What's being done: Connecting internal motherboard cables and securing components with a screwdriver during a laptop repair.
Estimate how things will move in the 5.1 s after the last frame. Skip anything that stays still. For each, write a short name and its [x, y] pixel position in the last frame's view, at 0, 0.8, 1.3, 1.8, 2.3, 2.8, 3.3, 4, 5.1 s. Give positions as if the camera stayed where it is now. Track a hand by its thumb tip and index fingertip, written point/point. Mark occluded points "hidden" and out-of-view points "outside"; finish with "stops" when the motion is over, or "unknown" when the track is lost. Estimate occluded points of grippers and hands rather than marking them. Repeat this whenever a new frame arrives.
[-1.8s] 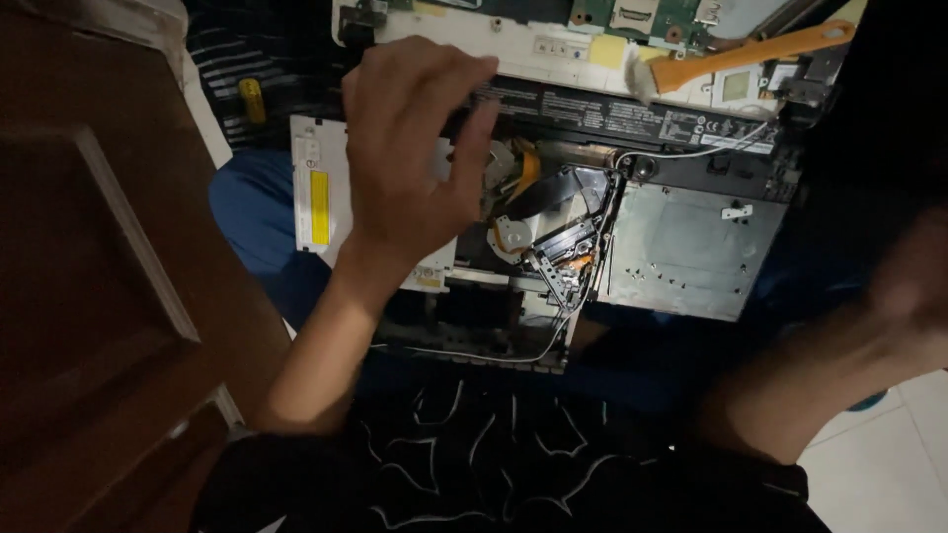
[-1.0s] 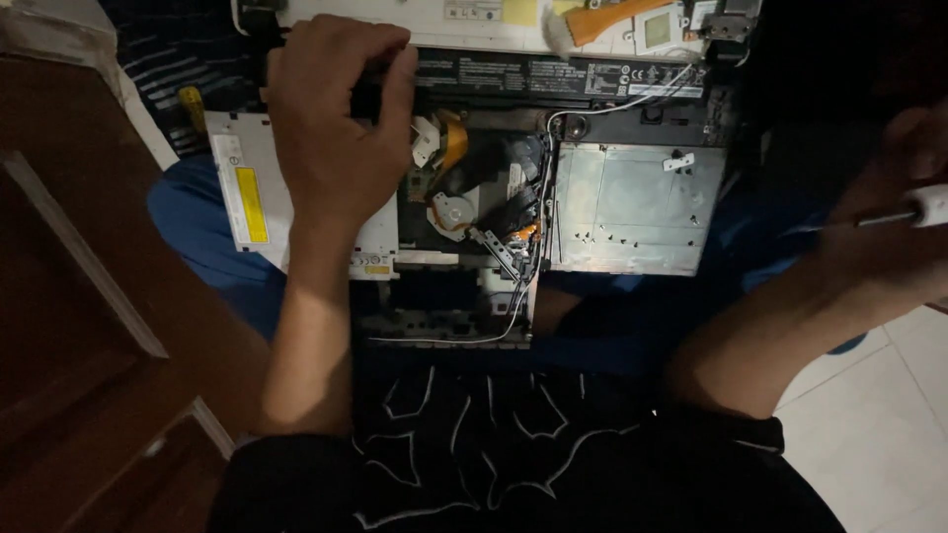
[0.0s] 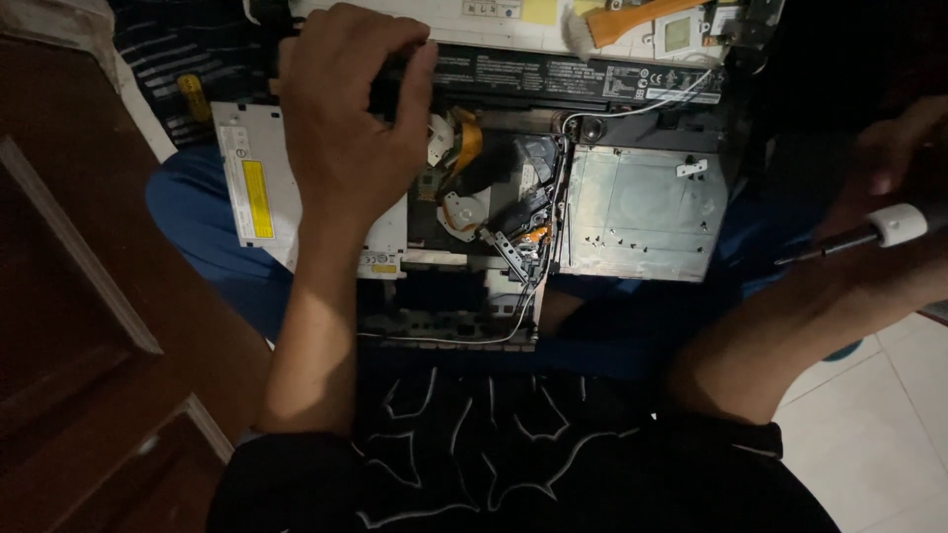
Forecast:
black and white screwdriver: [918, 221] [647, 318] [625, 308] [621, 309] [624, 309] [624, 313] [615, 313] [584, 296] [615, 311]
left hand: [428, 48]/[426, 42] [541, 236]/[556, 221] [539, 245]/[537, 246] [538, 241]/[532, 248] [538, 240]/[527, 249] [534, 240]/[522, 254] [532, 242]/[526, 249] [540, 243]/[531, 246] [538, 236]/[537, 239]
right hand: [830, 261]/[835, 248] [646, 348]/[655, 315] [612, 332]/[622, 308] [614, 327]/[617, 303] [616, 328]/[621, 305] [616, 331]/[624, 304] [608, 332]/[629, 292] [612, 331]/[587, 294] [618, 319]/[629, 301]

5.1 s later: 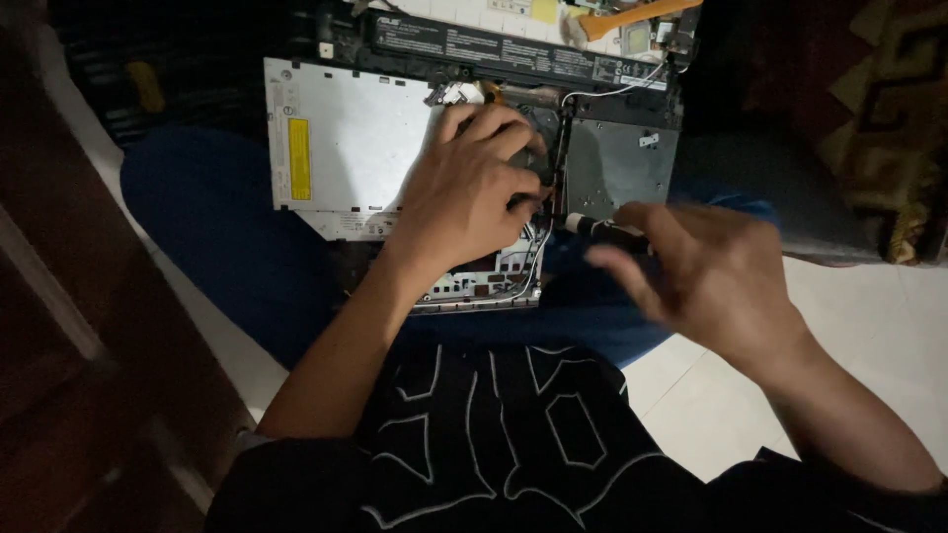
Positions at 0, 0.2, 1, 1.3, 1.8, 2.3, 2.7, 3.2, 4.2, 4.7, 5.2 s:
left hand: [529, 196]/[526, 200] [530, 197]/[528, 197] [520, 225]/[520, 215] [520, 234]/[522, 216] [518, 232]/[524, 212] [522, 238]/[520, 224] [517, 241]/[516, 231] [515, 235]/[516, 224] [522, 226]/[521, 224] [519, 232]/[521, 227] [525, 220]/[532, 211]
right hand: [616, 243]/[628, 221] [612, 252]/[624, 217] [613, 253]/[617, 213] [603, 252]/[624, 208] [613, 251]/[620, 209] [621, 245]/[630, 202] [609, 251]/[622, 207] [610, 249]/[621, 212] [604, 247]/[618, 216] [601, 238]/[632, 192] [611, 239]/[631, 199]

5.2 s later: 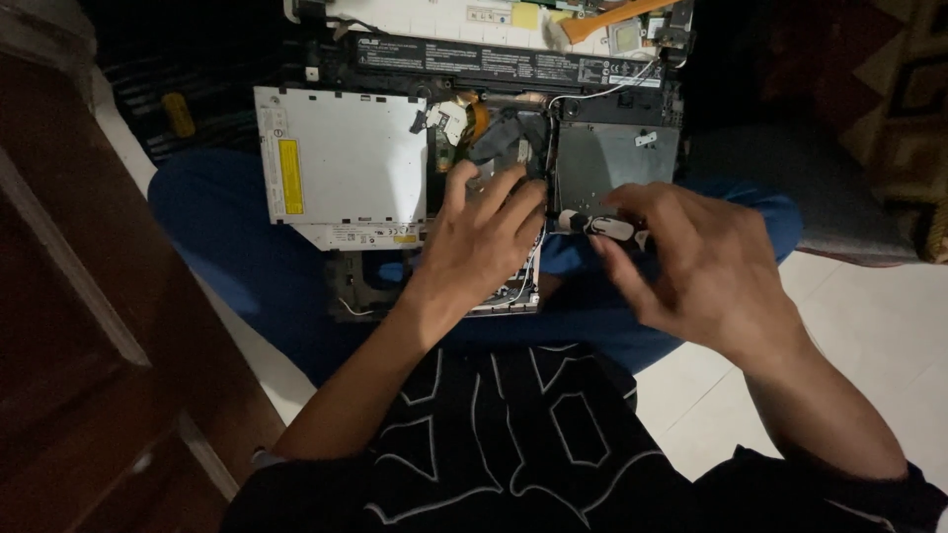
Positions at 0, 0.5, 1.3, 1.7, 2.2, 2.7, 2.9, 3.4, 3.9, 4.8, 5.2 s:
black and white screwdriver: [604, 227] [649, 256] [689, 290] [699, 285] [707, 277] [742, 284] [764, 269] [736, 254] [728, 253] [721, 269] [725, 271]
left hand: [527, 220]/[534, 210] [556, 219]/[561, 210] [579, 244]/[590, 218] [586, 243]/[595, 215] [594, 236]/[600, 211] [607, 251]/[613, 235] [608, 254]/[614, 241] [652, 219]/[666, 201] [643, 205]/[662, 194] [631, 206]/[632, 199] [633, 202]/[637, 191]
right hand: [605, 237]/[620, 196] [655, 268]/[689, 240] [696, 305]/[746, 288] [706, 294]/[755, 278] [721, 283]/[768, 271] [770, 300]/[793, 279] [796, 286]/[805, 274] [756, 264]/[766, 263] [748, 263]/[761, 261] [746, 279]/[756, 278] [749, 281]/[758, 278]

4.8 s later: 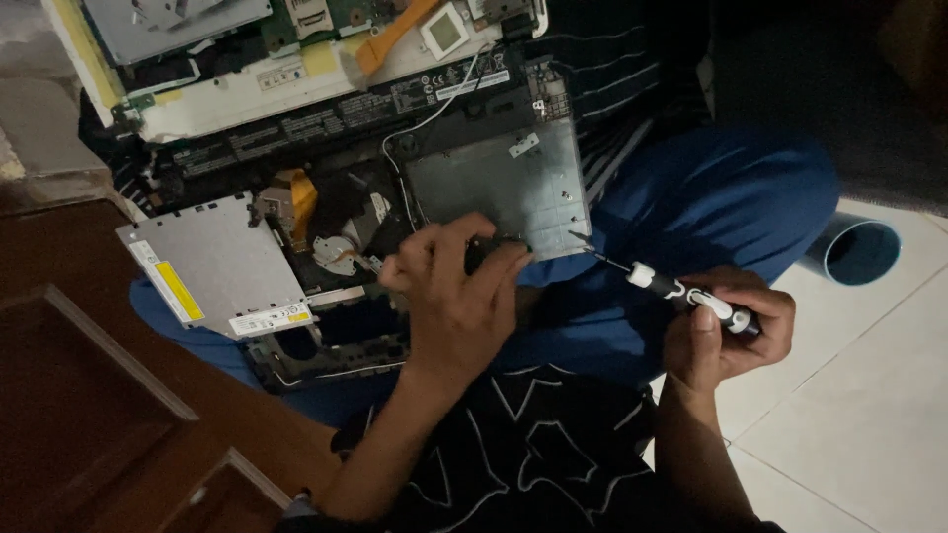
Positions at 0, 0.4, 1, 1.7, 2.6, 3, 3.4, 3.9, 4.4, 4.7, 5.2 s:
black and white screwdriver: [680, 292] [684, 294] [686, 296] [676, 291] [589, 368] [597, 374] [597, 365] [605, 363] [549, 273] [318, 143] [247, 141]
left hand: [518, 256]/[516, 249] [515, 254]/[510, 244] [414, 298]/[393, 313] [309, 375]/[301, 375] outside outside [344, 342]/[338, 315] [391, 317]/[370, 291] [295, 285]/[277, 262] [265, 251]/[238, 233] [267, 245]/[249, 237]
right hand: [709, 306]/[732, 297] [711, 309]/[733, 299] [721, 316]/[734, 300] [708, 284]/[714, 280] [612, 361]/[613, 353] [620, 364]/[621, 355] [623, 356]/[623, 346] [633, 350]/[630, 342] [563, 299]/[594, 293] [346, 157]/[350, 152] [288, 163]/[268, 146]

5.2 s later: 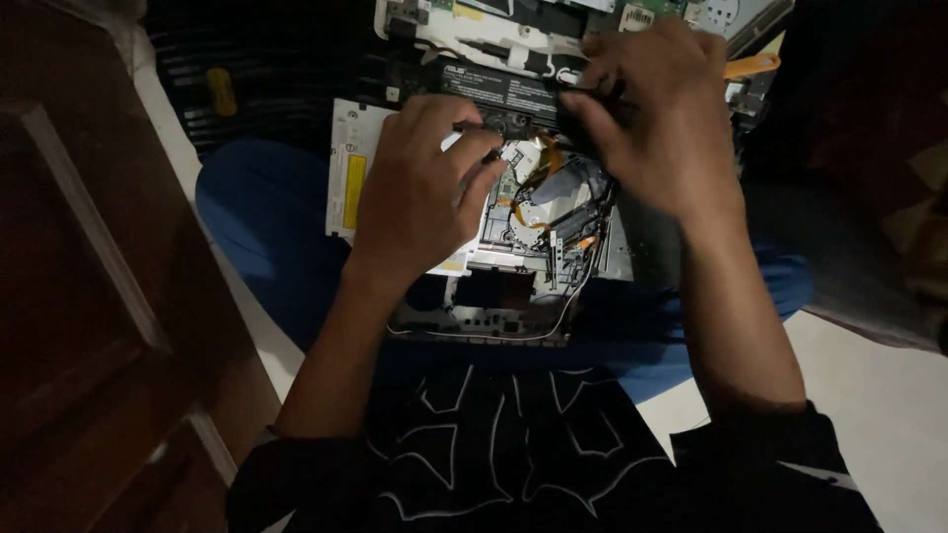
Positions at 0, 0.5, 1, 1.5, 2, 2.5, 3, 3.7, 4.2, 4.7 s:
thin perforated metal bracket: [551, 268] [551, 268] [562, 253] [579, 234] [564, 220] stops
left hand: [499, 163]/[491, 148] [532, 236]/[538, 214] [517, 240]/[531, 214] [516, 238]/[526, 212] [515, 232]/[524, 202] [516, 231]/[523, 202] [520, 230]/[526, 197] [521, 232]/[528, 200] [518, 232]/[525, 202] [519, 234]/[524, 210]
right hand: [574, 104]/[595, 83] [551, 303]/[576, 279] [577, 297]/[588, 283] [622, 238]/[618, 244] [589, 220]/[598, 214] [579, 238]/[601, 209] [573, 241]/[602, 212] [577, 243]/[603, 214] [562, 263]/[578, 232] [565, 261]/[596, 219]

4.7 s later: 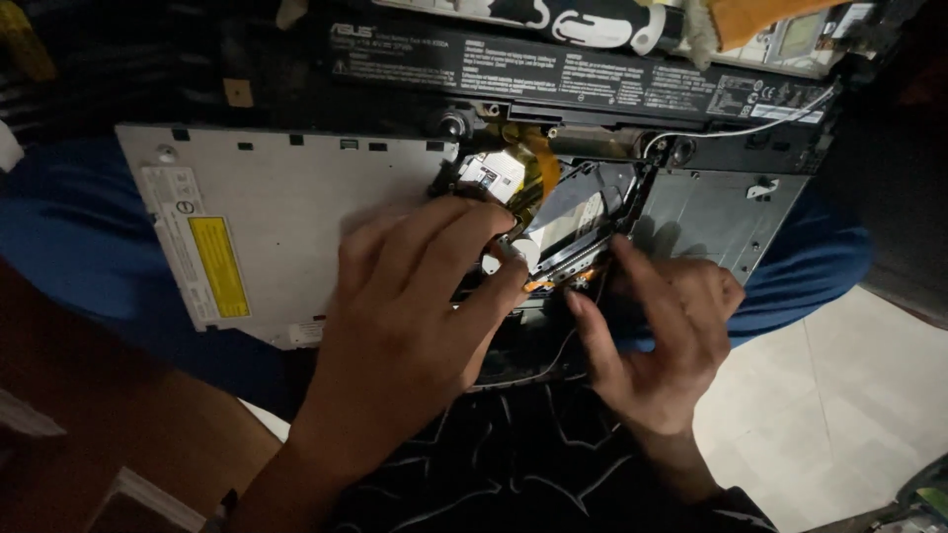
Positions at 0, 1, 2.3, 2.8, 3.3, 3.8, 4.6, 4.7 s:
thin perforated metal bracket: [572, 262] [546, 268] [563, 263] [567, 263] [579, 261] stops
left hand: [506, 290]/[512, 263] [508, 295]/[513, 260] [503, 290]/[509, 266] [502, 290]/[510, 265] [529, 297]/[530, 278] [549, 284]/[539, 280] [540, 291]/[548, 277] [540, 285]/[547, 278]
right hand: [568, 297]/[616, 244] [515, 327]/[561, 261] [567, 309]/[584, 248] [562, 316]/[590, 263] [582, 292]/[617, 245] [580, 287]/[615, 240] [573, 296]/[612, 247] [568, 297]/[609, 245]

